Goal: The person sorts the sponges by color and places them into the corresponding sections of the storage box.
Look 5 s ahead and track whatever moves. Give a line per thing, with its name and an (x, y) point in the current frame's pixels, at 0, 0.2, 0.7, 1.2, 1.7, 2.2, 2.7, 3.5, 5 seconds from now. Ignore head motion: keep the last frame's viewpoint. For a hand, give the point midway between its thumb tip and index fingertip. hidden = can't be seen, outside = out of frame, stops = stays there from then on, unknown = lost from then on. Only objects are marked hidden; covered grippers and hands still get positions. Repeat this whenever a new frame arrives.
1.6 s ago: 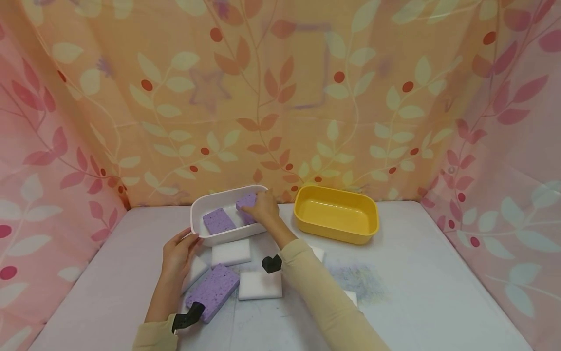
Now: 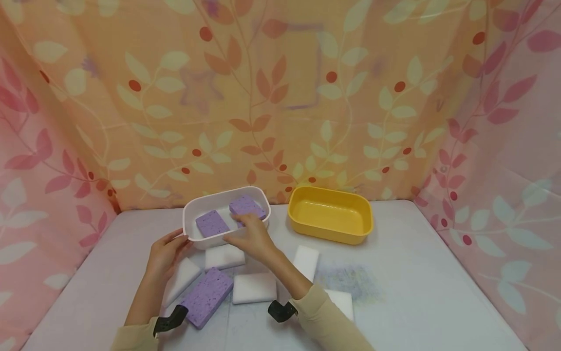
purple sponge: (208, 295) (208, 295) (208, 295) (208, 295) (208, 295) (206, 297) (208, 297) (208, 285) (212, 264)
right hand: (226, 229) (222, 238) (213, 255) (209, 267) (207, 284) (208, 292) (211, 290) (215, 277) (216, 266)

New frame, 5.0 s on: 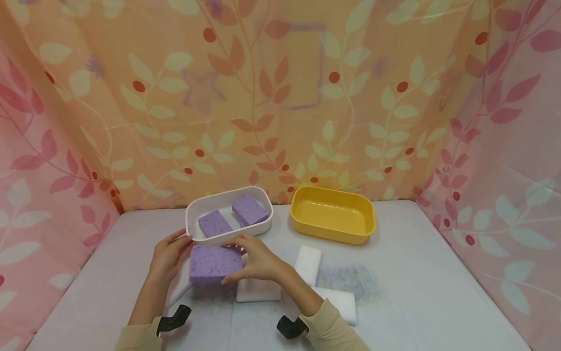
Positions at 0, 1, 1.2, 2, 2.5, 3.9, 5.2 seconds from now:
purple sponge: (216, 263) (227, 242) (228, 236) (222, 221) (217, 218) (213, 213) (210, 219)
right hand: (219, 266) (231, 247) (232, 242) (227, 225) (222, 222) (216, 219) (213, 220)

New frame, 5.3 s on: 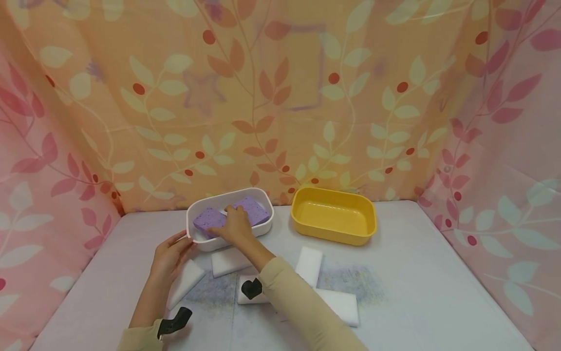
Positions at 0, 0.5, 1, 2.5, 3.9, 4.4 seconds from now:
right hand: (214, 222) (216, 222) (222, 222) (255, 225) (313, 221) (336, 216)

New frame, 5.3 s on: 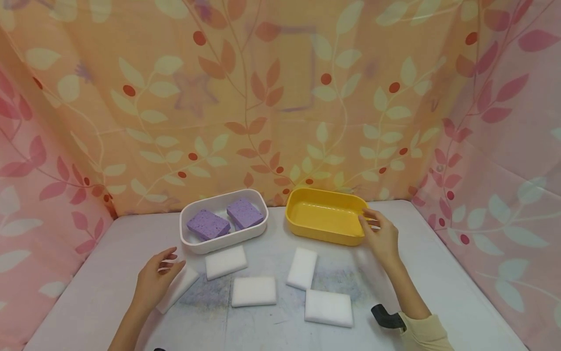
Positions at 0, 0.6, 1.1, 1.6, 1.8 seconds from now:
left hand: (176, 257) (178, 264) (181, 274) (179, 278) (179, 279)
right hand: (362, 214) (370, 216) (370, 221) stops

